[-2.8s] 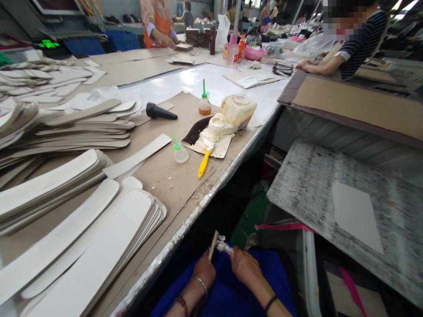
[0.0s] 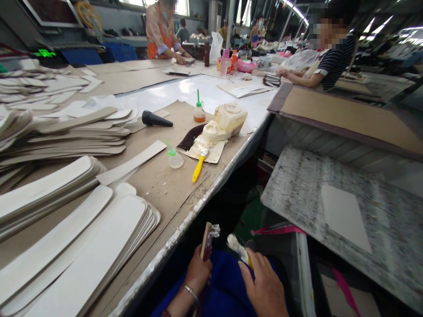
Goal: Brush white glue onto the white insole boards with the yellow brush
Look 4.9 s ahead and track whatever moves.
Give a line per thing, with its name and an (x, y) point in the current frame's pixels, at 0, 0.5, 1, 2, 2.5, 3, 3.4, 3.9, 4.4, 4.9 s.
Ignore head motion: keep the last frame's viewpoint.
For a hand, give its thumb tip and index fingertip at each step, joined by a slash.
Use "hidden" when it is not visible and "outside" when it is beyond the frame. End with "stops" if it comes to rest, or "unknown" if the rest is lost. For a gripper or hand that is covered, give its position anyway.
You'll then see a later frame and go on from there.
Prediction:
yellow-handled glue brush: (246, 256) (249, 253) (246, 255) (239, 267) (243, 264) (236, 269) (258, 267) (244, 262) (233, 259) (241, 263)
glue-crusted red scraper board: (206, 248) (214, 250) (221, 259) (219, 268) (219, 267) (218, 269) (214, 270) (214, 271) (215, 270) (212, 270)
left hand: (209, 263)/(208, 247) (222, 253)/(219, 249) (221, 251)/(224, 243) (217, 256)/(222, 261) (223, 258)/(228, 257) (221, 260)/(225, 263) (217, 256)/(219, 252) (218, 256)/(216, 253) (222, 258)/(216, 254) (213, 260)/(213, 255)
right hand: (242, 263)/(244, 252) (246, 258)/(248, 251) (245, 258)/(245, 262) (240, 272)/(243, 276) (241, 268)/(245, 270) (236, 273)/(238, 275) (251, 269)/(254, 279) (240, 259)/(240, 268) (234, 263)/(235, 259) (237, 268)/(239, 263)

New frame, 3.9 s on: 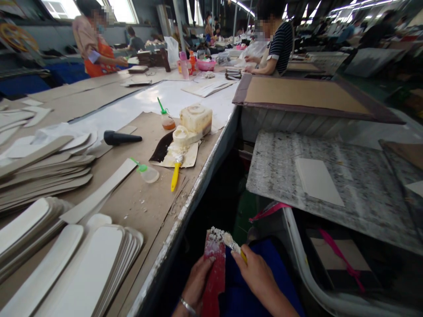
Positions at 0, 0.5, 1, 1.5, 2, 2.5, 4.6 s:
yellow-handled glue brush: (241, 252) (230, 253) (238, 255) (236, 250) (226, 260) (227, 260) (227, 255)
glue-crusted red scraper board: (214, 271) (215, 269) (213, 271) (212, 272) (212, 274) (210, 273) (210, 262)
left hand: (214, 255)/(214, 253) (219, 256)/(214, 253) (212, 261)/(212, 255) (213, 262)/(212, 256) (213, 271)/(214, 265) (212, 263)/(212, 260) (213, 270)/(215, 261)
right hand: (236, 251)/(238, 259) (232, 257)/(232, 252) (235, 260)/(237, 255) (231, 257)/(232, 253) (237, 266)/(228, 264) (227, 265)/(227, 259) (232, 261)/(226, 258)

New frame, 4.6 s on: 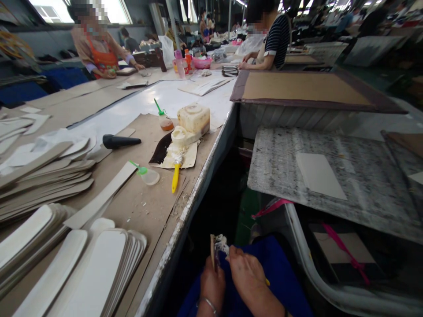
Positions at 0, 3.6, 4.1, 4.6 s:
yellow-handled glue brush: (230, 253) (205, 152) stops
yellow-handled glue brush: (176, 174) (176, 174) (175, 171) (225, 208)
glue-crusted red scraper board: (213, 261) hidden hidden (212, 230)
right hand: (235, 259)/(229, 256) (200, 143)/(200, 147) (174, 170)/(171, 173) (225, 211)/(220, 208)

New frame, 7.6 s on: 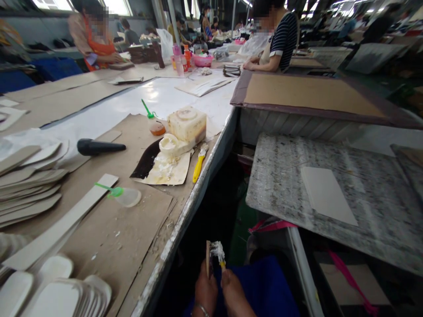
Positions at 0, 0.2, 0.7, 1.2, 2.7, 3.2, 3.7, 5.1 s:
yellow-handled glue brush: (223, 265) (220, 276) (221, 266) (226, 259) (225, 266) (227, 253) (233, 269) (227, 260)
glue-crusted red scraper board: (208, 263) (209, 264) (206, 267) (208, 263) (207, 268) (207, 272) (207, 276) (207, 282)
left hand: (209, 275)/(209, 258) (209, 275)/(207, 258) (207, 283)/(205, 263) (208, 279)/(205, 258) (212, 280)/(213, 266) unknown
right hand: (214, 264)/(216, 282) (215, 274)/(217, 290) (228, 283)/(220, 273) (232, 277)/(226, 272) (228, 274)/(222, 279) (231, 269)/(226, 269) (237, 277)/(229, 279) (228, 269)/(226, 270)

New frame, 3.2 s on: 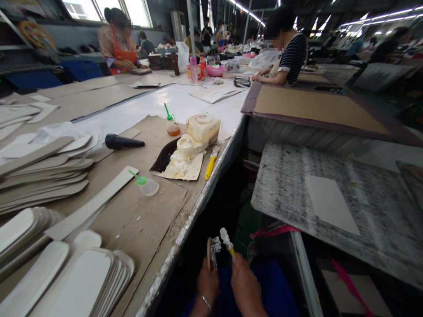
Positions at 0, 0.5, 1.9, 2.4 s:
yellow-handled glue brush: (232, 252) (237, 267) (232, 259) (229, 266)
right hand: (237, 265)/(232, 266) (242, 273)/(234, 275) (234, 266)/(231, 267) (234, 271)/(230, 267)

